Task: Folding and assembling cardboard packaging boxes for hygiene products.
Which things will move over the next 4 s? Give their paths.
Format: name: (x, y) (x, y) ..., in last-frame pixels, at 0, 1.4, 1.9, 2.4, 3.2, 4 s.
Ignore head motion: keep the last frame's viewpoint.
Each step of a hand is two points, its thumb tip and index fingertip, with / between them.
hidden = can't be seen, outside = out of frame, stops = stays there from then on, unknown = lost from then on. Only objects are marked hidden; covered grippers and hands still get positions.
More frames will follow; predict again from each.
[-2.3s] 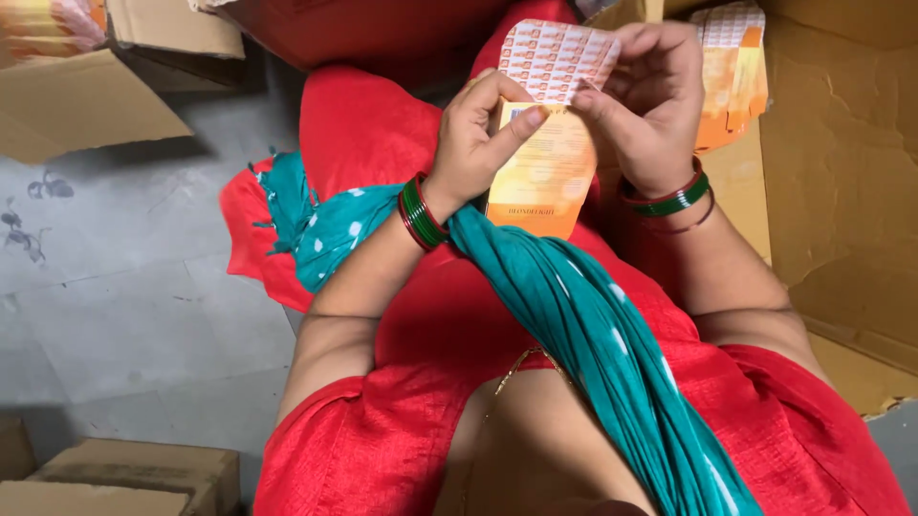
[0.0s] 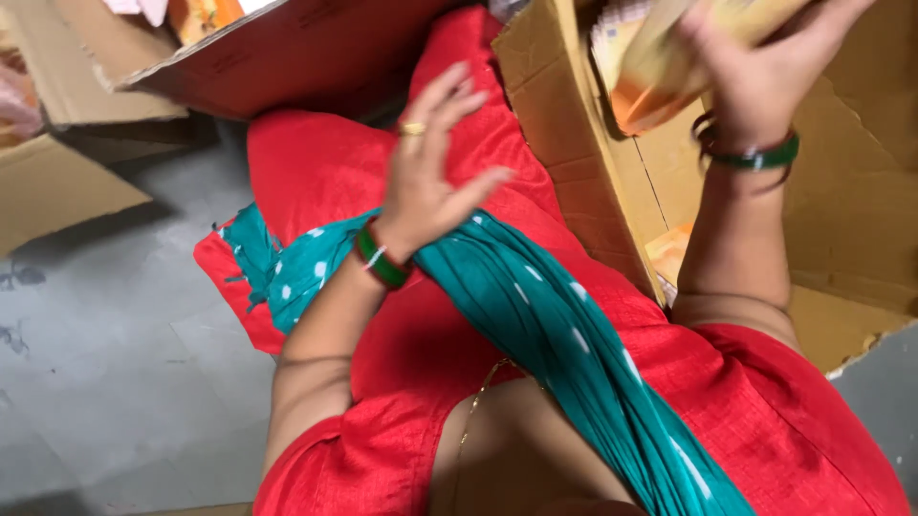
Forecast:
orange printed carton: (688, 50) (496, 175) hidden hidden hidden hidden
orange printed carton: hidden hidden hidden (659, 82) (613, 84) (470, 196)
left hand: (507, 175)/(478, 93) (493, 155)/(458, 121) (516, 167)/(417, 70) (495, 149)/(459, 90) (566, 203)/(528, 85) (467, 173)/(385, 84)
right hand: (699, 26)/outside (521, 106)/(516, 105) unknown

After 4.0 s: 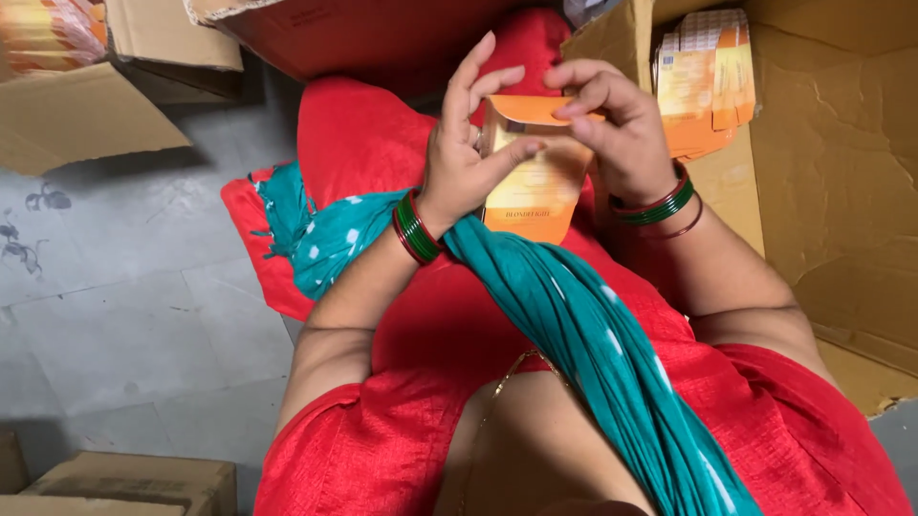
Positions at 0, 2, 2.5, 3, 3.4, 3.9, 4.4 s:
orange printed carton: hidden hidden (746, 72) (791, 37) outside (433, 69) (462, 113)
left hand: (537, 146)/(478, 40) (553, 165)/(557, 97) (533, 143)/(528, 80) (555, 149)/(559, 89) (550, 149)/(551, 75) (522, 132)/(491, 38) (522, 129)/(440, 16)

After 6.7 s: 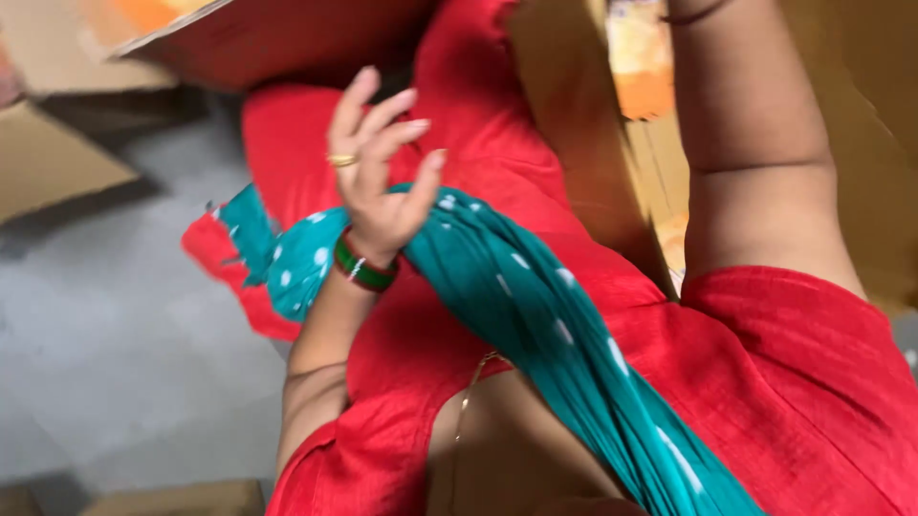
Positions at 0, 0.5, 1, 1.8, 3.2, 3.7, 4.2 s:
orange printed carton: hidden (619, 58) (655, 34) (450, 164) hidden hidden hidden
left hand: (439, 157)/(422, 135) (477, 159)/(465, 133) (488, 163)/(455, 94) (442, 133)/(385, 86) (458, 146)/(413, 87) (473, 152)/(450, 105) (480, 167)/(447, 99)

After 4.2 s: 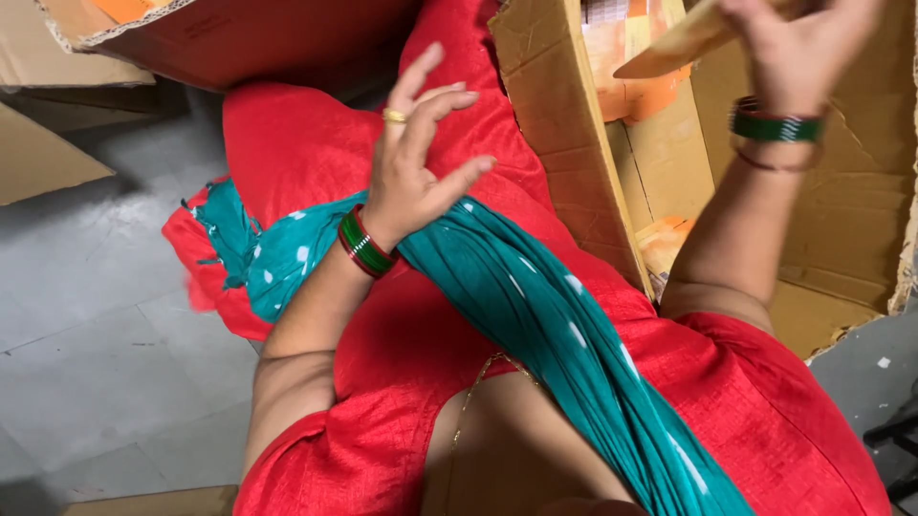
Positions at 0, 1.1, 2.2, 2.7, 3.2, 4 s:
orange printed carton: hidden hidden hidden hidden (625, 68) (647, 36)
left hand: (490, 164)/(465, 93) (449, 135)/(333, 53) (419, 180)/(312, 203) (475, 146)/(468, 119) (458, 145)/(448, 120) (496, 167)/(451, 66)

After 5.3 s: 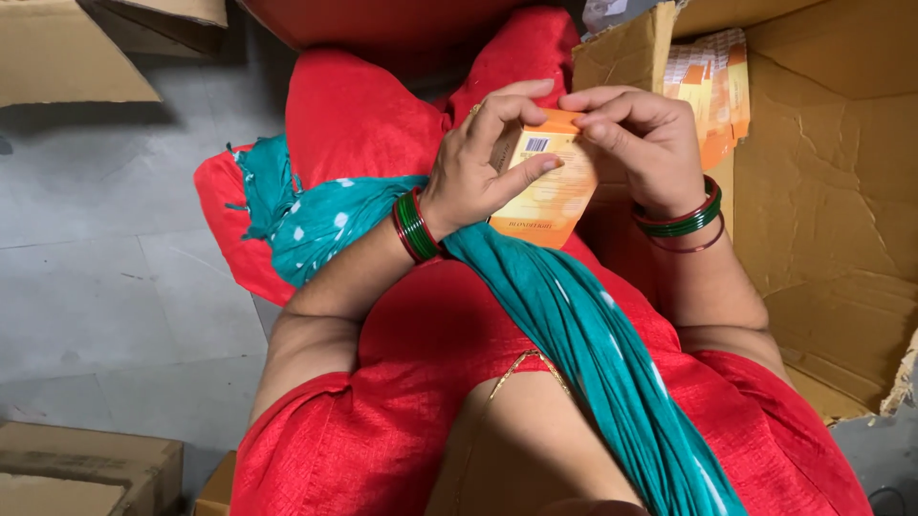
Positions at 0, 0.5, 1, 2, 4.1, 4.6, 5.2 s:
orange printed carton: hidden hidden (697, 111) (665, 103) hidden hidden hidden
left hand: (554, 161)/(532, 111) (548, 159)/(492, 47) (552, 151)/(544, 84) (584, 209)/(575, 72) unknown
right hand: (593, 130)/(587, 122) outside (664, 96)/(728, 45) (651, 138)/(737, 98) (718, 98)/(743, 73) (638, 120)/(705, 67) (745, 107)/(808, 78)

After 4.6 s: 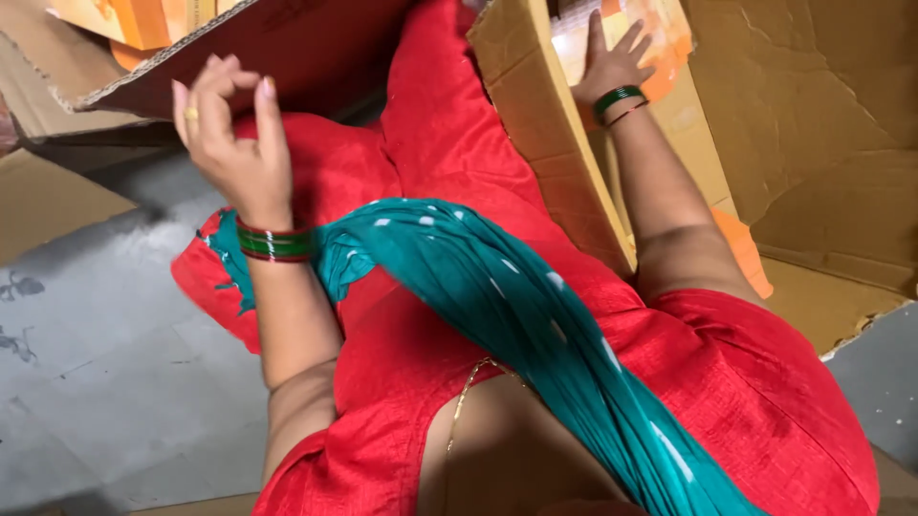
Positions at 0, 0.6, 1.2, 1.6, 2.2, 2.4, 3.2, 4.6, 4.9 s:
orange printed carton: hidden (638, 56) (400, 146) (379, 204) (394, 219) (384, 227) (338, 200) hidden hidden
left hand: (262, 83)/(250, 84) (355, 118)/(341, 114) (411, 168)/(289, 87) (384, 190)/(327, 150) (395, 216)/(310, 147) (381, 205)/(326, 158) (410, 223)/(406, 182) unknown
right hand: (552, 90)/(597, 13) (645, 41)/outside (410, 158)/(430, 65) (392, 153)/(403, 125) (424, 136)/(414, 131) (410, 184)/(401, 157) (419, 240)/(395, 198) (429, 193)/(418, 159) (562, 29)/(564, 17)

